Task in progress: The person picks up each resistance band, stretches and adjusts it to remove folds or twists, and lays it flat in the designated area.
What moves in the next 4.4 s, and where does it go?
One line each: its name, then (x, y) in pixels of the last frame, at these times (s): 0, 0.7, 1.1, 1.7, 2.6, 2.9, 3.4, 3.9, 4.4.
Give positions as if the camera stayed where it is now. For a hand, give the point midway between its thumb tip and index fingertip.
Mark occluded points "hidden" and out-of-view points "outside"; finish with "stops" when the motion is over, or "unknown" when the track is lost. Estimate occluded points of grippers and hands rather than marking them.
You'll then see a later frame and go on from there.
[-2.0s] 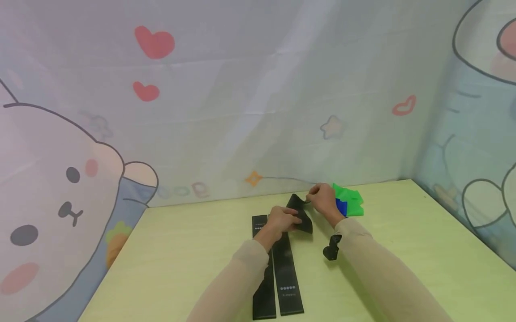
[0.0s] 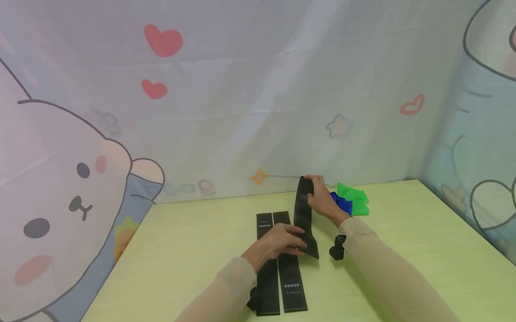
black resistance band: (303, 217) (304, 227) (304, 233) (308, 238) (306, 244) (308, 245) (307, 248) (307, 251) (307, 253)
left hand: (301, 233) (303, 248) (303, 253) (306, 257) (307, 267) (303, 268) (307, 274) (307, 278) (308, 286)
right hand: (302, 183) (297, 187) (294, 193) (294, 190) (295, 198) (296, 200) (293, 203) (294, 206) (293, 208)

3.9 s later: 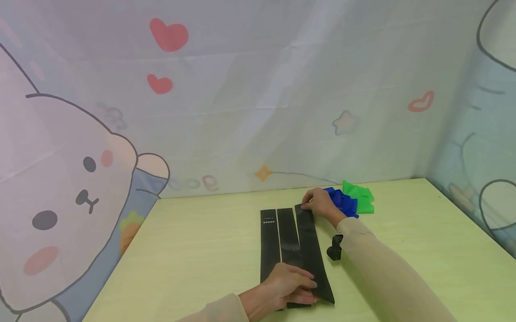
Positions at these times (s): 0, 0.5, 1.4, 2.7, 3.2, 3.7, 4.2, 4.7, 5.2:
left hand: (310, 275) (311, 283) stops

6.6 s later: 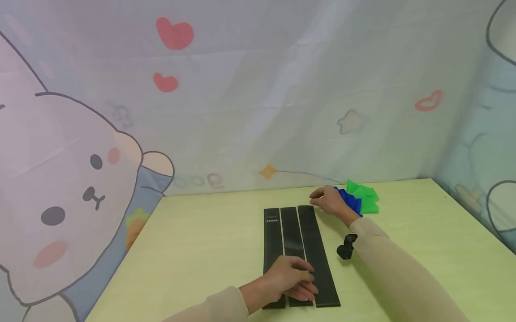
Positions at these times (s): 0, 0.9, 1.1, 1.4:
left hand: (310, 267) (317, 227) (322, 223) (328, 217)
right hand: (306, 196) (336, 186) (339, 185) (343, 189)

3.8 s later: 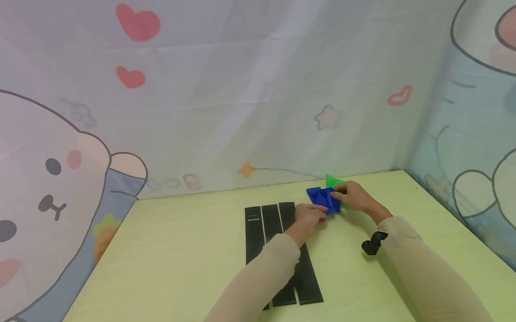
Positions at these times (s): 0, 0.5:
left hand: (321, 210) (309, 203)
right hand: (325, 192) (324, 179)

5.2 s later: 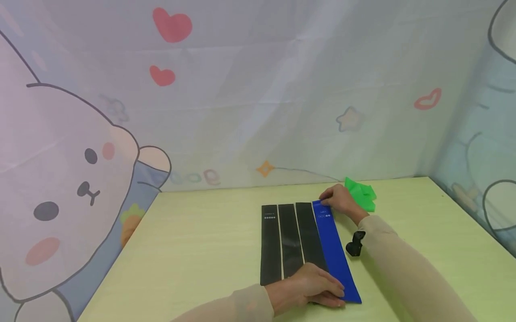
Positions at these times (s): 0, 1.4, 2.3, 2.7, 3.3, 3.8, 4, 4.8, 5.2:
left hand: (337, 283) (338, 288) (340, 289) (340, 290) (339, 290) (339, 290) (339, 290) (337, 277) (327, 246)
right hand: (316, 198) (315, 200) (314, 200) (315, 200) (314, 200) (314, 200) (314, 200) (318, 197) (328, 192)

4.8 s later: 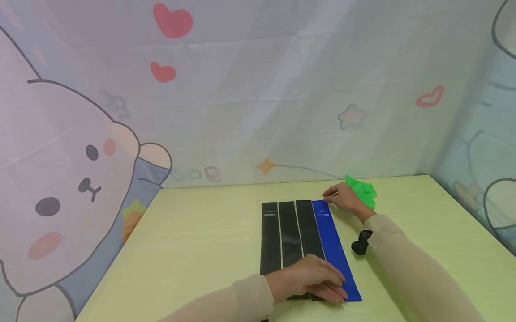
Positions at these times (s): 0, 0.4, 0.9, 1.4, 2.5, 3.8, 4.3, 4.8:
green resistance band: (362, 191) (362, 191) (362, 191) (362, 191) (360, 193) (352, 195) (355, 199) (355, 200)
left hand: (336, 274) (327, 244) (318, 215) (323, 204) (343, 198) (343, 204) (344, 209) (345, 209)
right hand: (318, 195) (328, 190) (344, 188) (356, 186) (367, 191) (355, 188) (357, 187) (358, 183)

